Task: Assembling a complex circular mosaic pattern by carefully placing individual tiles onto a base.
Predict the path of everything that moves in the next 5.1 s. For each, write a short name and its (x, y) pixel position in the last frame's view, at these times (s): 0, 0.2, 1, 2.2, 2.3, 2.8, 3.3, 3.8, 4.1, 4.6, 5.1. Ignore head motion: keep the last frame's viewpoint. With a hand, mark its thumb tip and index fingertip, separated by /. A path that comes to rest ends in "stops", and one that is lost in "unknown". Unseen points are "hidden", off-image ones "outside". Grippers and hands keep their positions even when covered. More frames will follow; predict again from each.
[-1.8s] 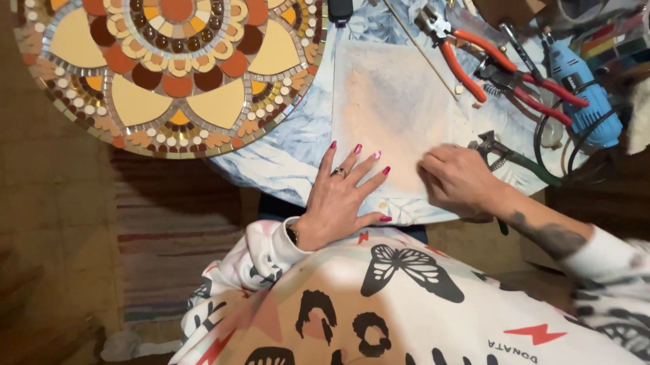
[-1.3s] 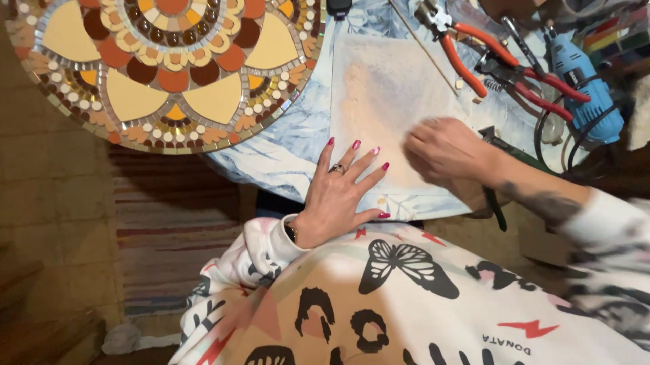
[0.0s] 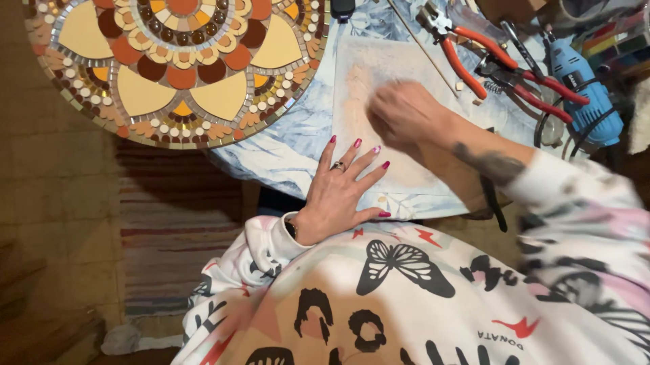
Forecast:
left hand: (379, 213)/(384, 166) (380, 210)/(384, 164) (384, 169)/(392, 146) (380, 199)/(377, 161) (379, 197)/(380, 160) (389, 174)/(399, 147) (389, 175)/(396, 155) (390, 198)/(388, 163) (391, 201)/(388, 168) (391, 204)/(386, 165) (386, 204)/(386, 164)
right hand: (374, 117)/(381, 114) (447, 170)/(435, 156) (399, 155)/(395, 161) (420, 166)/(420, 159) (450, 174)/(445, 165) (402, 159)/(397, 164) (401, 161)/(399, 167) (418, 162)/(423, 161) (365, 93)/(372, 92) (410, 163)/(413, 159) (426, 172)/(421, 161)

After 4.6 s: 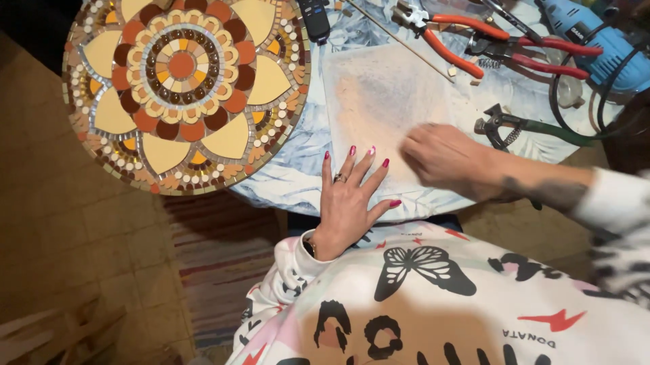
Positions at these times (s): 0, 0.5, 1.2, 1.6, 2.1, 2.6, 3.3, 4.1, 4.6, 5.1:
left hand: (394, 203)/(384, 166) (390, 203)/(383, 165) (383, 173)/(386, 151) (383, 175)/(385, 151) (388, 197)/(379, 160) (385, 200)/(382, 163) (388, 203)/(380, 164) (390, 203)/(379, 162) (389, 206)/(381, 165) (387, 174)/(384, 143)
right hand: (410, 159)/(412, 155) (430, 165)/(423, 156) (396, 159)/(391, 167) (398, 159)/(396, 167) (416, 161)/(422, 160) (385, 142)/(389, 141) (381, 143)/(384, 140) (413, 162)/(420, 158) (370, 129)/(377, 126) (413, 157)/(413, 156)

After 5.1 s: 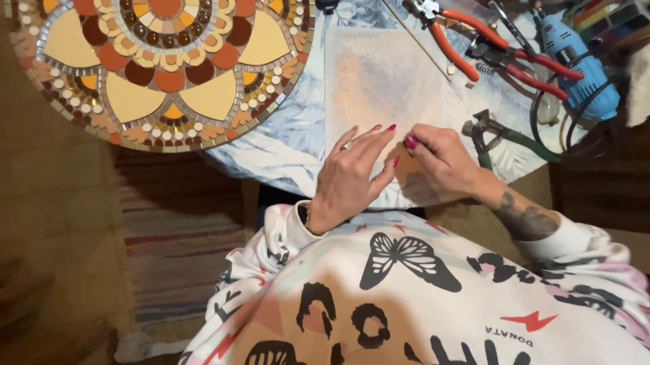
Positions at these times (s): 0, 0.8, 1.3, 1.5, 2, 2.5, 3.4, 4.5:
left hand: (390, 163)/(391, 131) (394, 173)/(393, 146) (383, 196)/(381, 160) (381, 195)/(380, 157) (379, 200)/(381, 157) (385, 186)/(378, 148) (383, 168)/(376, 132) (378, 179)/(378, 139)
right hand: (412, 149)/(412, 148) (417, 148)/(418, 146) (344, 76)/(357, 77) (370, 120)/(377, 116) (349, 87)/(359, 87) (438, 160)/(432, 153) (406, 137)/(405, 131) (368, 99)/(376, 100)

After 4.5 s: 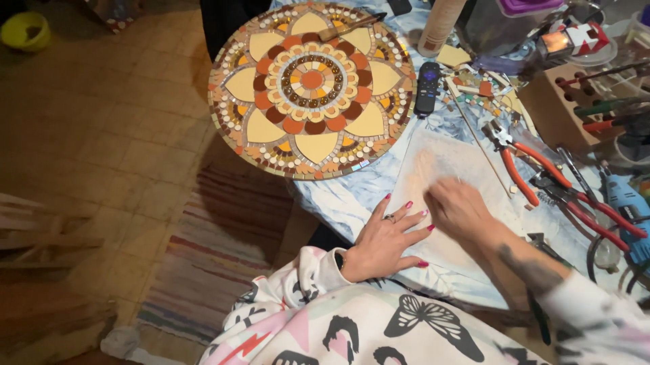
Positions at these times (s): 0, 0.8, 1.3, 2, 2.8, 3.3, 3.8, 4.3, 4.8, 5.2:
small dark brown mosaic tile: hidden hidden (424, 232) (423, 230) (430, 222) (434, 222) (432, 222) (430, 219) (426, 219) (397, 207)
left hand: (420, 265)/(428, 230) (427, 235)/(435, 211) (423, 234)/(430, 222) (426, 236)/(432, 221) (430, 225)/(434, 214) (432, 225)/(438, 217) (427, 225)/(436, 213) (426, 225)/(434, 215) (417, 223)/(428, 213) (393, 213)/(404, 202)
right hand: (427, 196)/(434, 199) (429, 229)/(424, 225) (434, 235)/(422, 227) (432, 235)/(422, 232) (438, 221)/(421, 219) (444, 226)/(423, 220) (449, 229)/(422, 223) (448, 229)/(423, 221) (448, 228)/(427, 225) (443, 222)/(436, 205)

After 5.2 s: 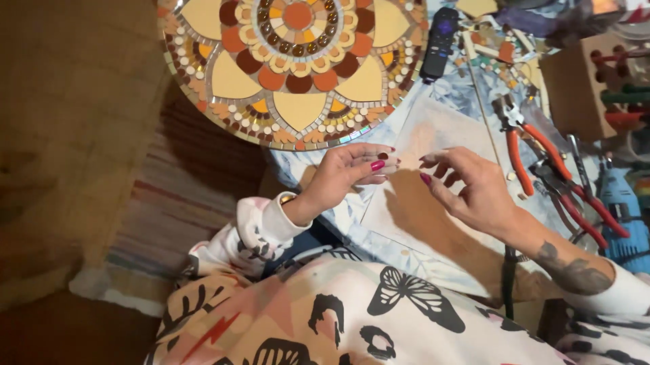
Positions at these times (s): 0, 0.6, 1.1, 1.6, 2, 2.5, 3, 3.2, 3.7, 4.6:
small dark brown mosaic tile: (382, 156) (394, 157) (395, 156) (394, 170) (387, 162) (367, 131) stops
left hand: (376, 163)/(389, 151) (379, 171)/(398, 152) (381, 175)/(399, 150) (379, 188)/(396, 168) (367, 184)/(389, 164) (376, 185)/(390, 175) (377, 186)/(390, 179) (377, 187)/(390, 179) stops
right hand: (431, 180)/(427, 161) (411, 169)/(413, 147) (408, 167)/(413, 147) (403, 172)/(399, 161) (400, 166)/(393, 154) (380, 135)/(373, 124) (378, 134)/(371, 125) (376, 137)/(371, 123) (375, 133)/(371, 119) (377, 137)/(370, 125)

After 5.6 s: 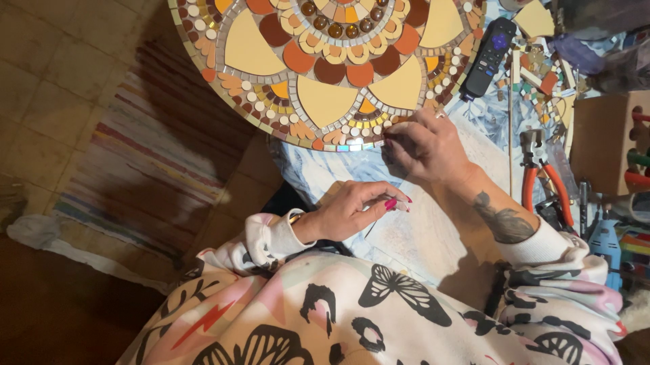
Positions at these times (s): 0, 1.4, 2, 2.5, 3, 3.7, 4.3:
small dark brown mosaic tile: (386, 135) (391, 134) (389, 135) (402, 138) (394, 131) stops
right hand: (395, 144)/(395, 131) (399, 141)/(402, 129) (398, 144)/(403, 136) (415, 150)/(415, 140) (399, 138)/(404, 124) stops

